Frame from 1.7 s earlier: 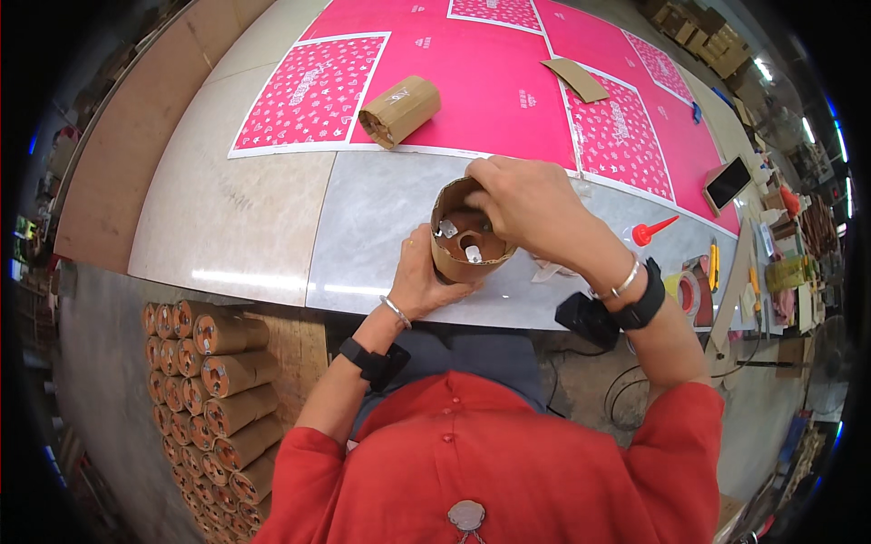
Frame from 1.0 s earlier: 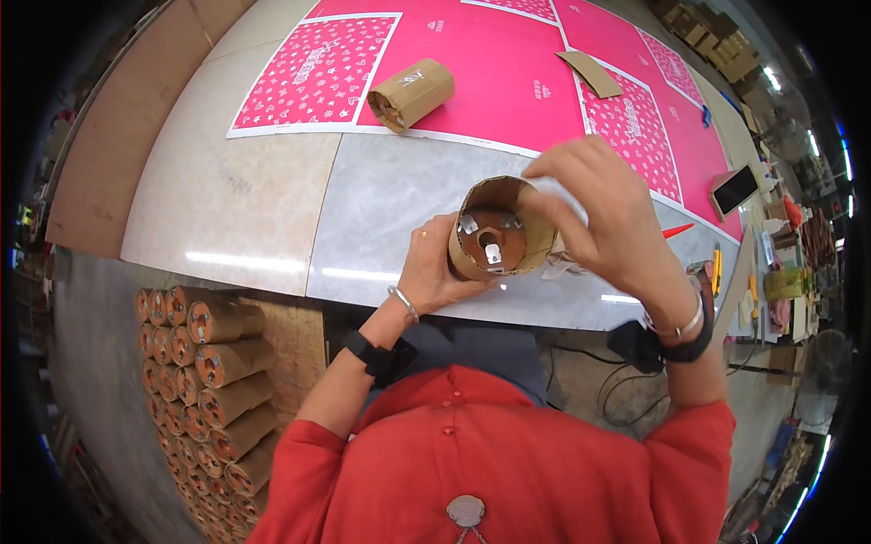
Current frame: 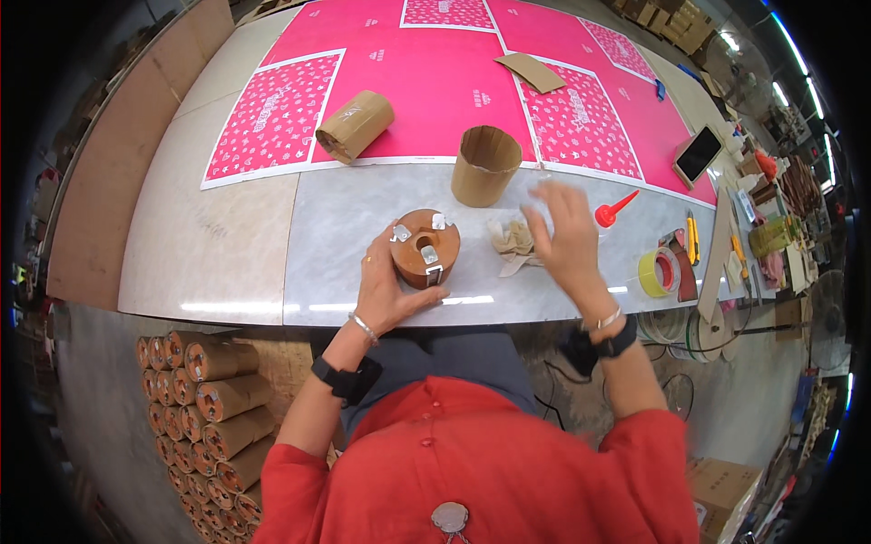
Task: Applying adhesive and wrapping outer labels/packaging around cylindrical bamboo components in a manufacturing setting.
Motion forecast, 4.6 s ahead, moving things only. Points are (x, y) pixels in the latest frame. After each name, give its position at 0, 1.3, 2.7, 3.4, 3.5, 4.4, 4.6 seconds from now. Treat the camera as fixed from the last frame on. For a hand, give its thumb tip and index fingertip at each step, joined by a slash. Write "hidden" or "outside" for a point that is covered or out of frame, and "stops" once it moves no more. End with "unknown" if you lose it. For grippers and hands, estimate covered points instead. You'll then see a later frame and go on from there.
stained white rag: (516, 245) (589, 295) (610, 285) (630, 316) (630, 316) (644, 311) (614, 298)
clear squeeze bottle with red nozzle: (599, 220) (599, 220) (586, 238) (613, 262) (615, 262) (577, 246) (582, 247)
left hand: (440, 290)/(401, 231) (550, 276)/(544, 265) (569, 262)/(555, 209) (541, 241)/(595, 226) (541, 239)/(596, 225) (565, 270)/(551, 223) (517, 322)/(505, 286)
right hand: (518, 214)/(532, 189) (583, 287)/(576, 262) (585, 292)/(594, 281) (618, 307)/(612, 292) (618, 307)/(612, 292) (639, 303)/(637, 285) (604, 290)/(606, 269)

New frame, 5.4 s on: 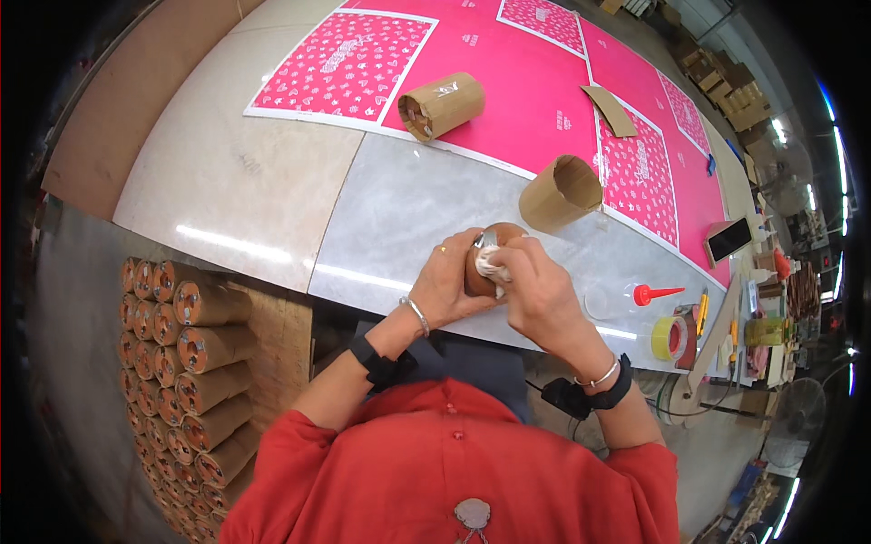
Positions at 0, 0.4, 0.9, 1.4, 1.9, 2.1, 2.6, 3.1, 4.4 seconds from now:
brown wooden cylinder with metal strips: (490, 258) (495, 260) (501, 260) (503, 261) (496, 262) (500, 252) (491, 258) (506, 263) (493, 288)
stained white rag: (493, 264) (509, 271) (527, 291) (522, 301) (507, 218) (476, 277) (509, 239) (556, 293) (531, 258)
left hand: (499, 297)/(482, 229) (501, 298)/(483, 231) (499, 296)/(481, 231) (499, 295)/(480, 230) (500, 298)/(482, 234) (495, 298)/(478, 235) (494, 295)/(477, 229) (487, 298)/(499, 208) (477, 334)/(451, 255)
right hand: (501, 273)/(500, 261) (515, 287)/(513, 264) (546, 297)/(541, 276) (531, 308)/(527, 294) (515, 224)/(513, 207) (495, 290)/(483, 275) (516, 242)/(518, 223) (558, 283)/(558, 275) (535, 268)/(538, 250)

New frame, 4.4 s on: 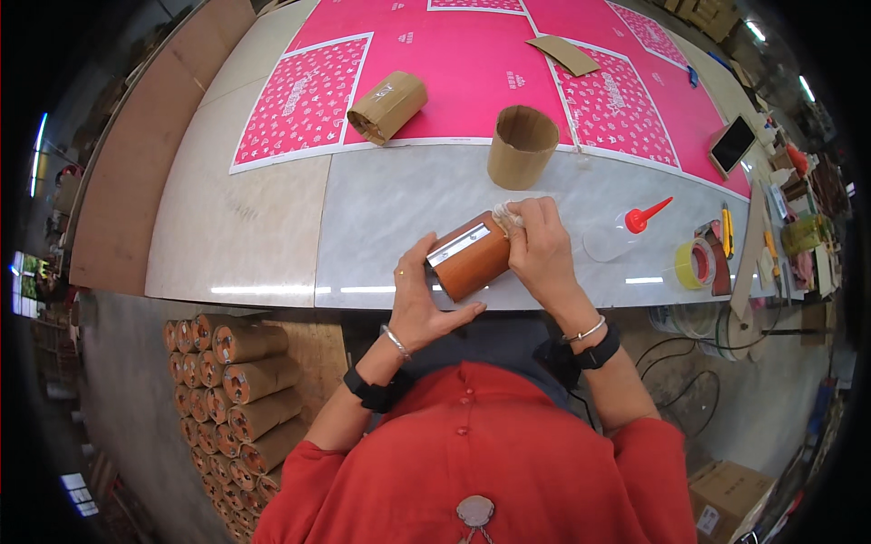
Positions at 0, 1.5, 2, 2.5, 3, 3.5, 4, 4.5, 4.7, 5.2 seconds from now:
brown wooden cylinder with metal strips: (470, 256) (496, 237) (485, 246) (478, 247) (507, 241) (499, 260) (497, 244) (464, 247) (474, 240) (487, 233)
stained white rag: (508, 218) hidden (511, 205) (496, 215) (451, 251) (508, 229) (556, 211) (462, 220) (476, 247) (451, 245)
left hand: (479, 307)/(432, 237) (475, 287)/(451, 239) (478, 282)/(459, 228) (485, 287)/(447, 229) (477, 295)/(458, 244) (479, 302)/(464, 230) (490, 275)/(487, 215) (490, 277)/(461, 213) stops
right hand: (516, 227)/(511, 208) (467, 256)/(462, 242) (511, 219)/(513, 189) (495, 227)/(496, 210) (452, 268)/(450, 256) (534, 229)/(533, 203) (554, 215)/(560, 207) (468, 223)/(468, 207) (484, 253)/(485, 236) (461, 260)/(448, 248)

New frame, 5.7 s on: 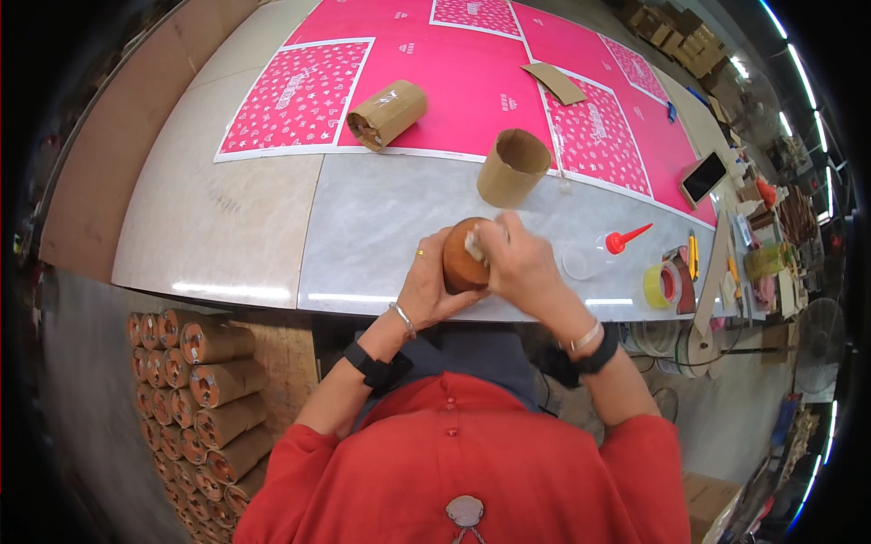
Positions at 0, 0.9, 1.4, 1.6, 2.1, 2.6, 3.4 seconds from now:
stained white rag: (475, 243) (465, 265) (455, 265) (474, 228) (482, 223) (476, 232) (535, 236)
right hand: (489, 251)/(483, 234) (468, 288)/(467, 272) (464, 282)/(454, 269) (482, 231)/(478, 214) (486, 233)/(484, 215) (478, 238)/(478, 225) (527, 246)/(542, 223)

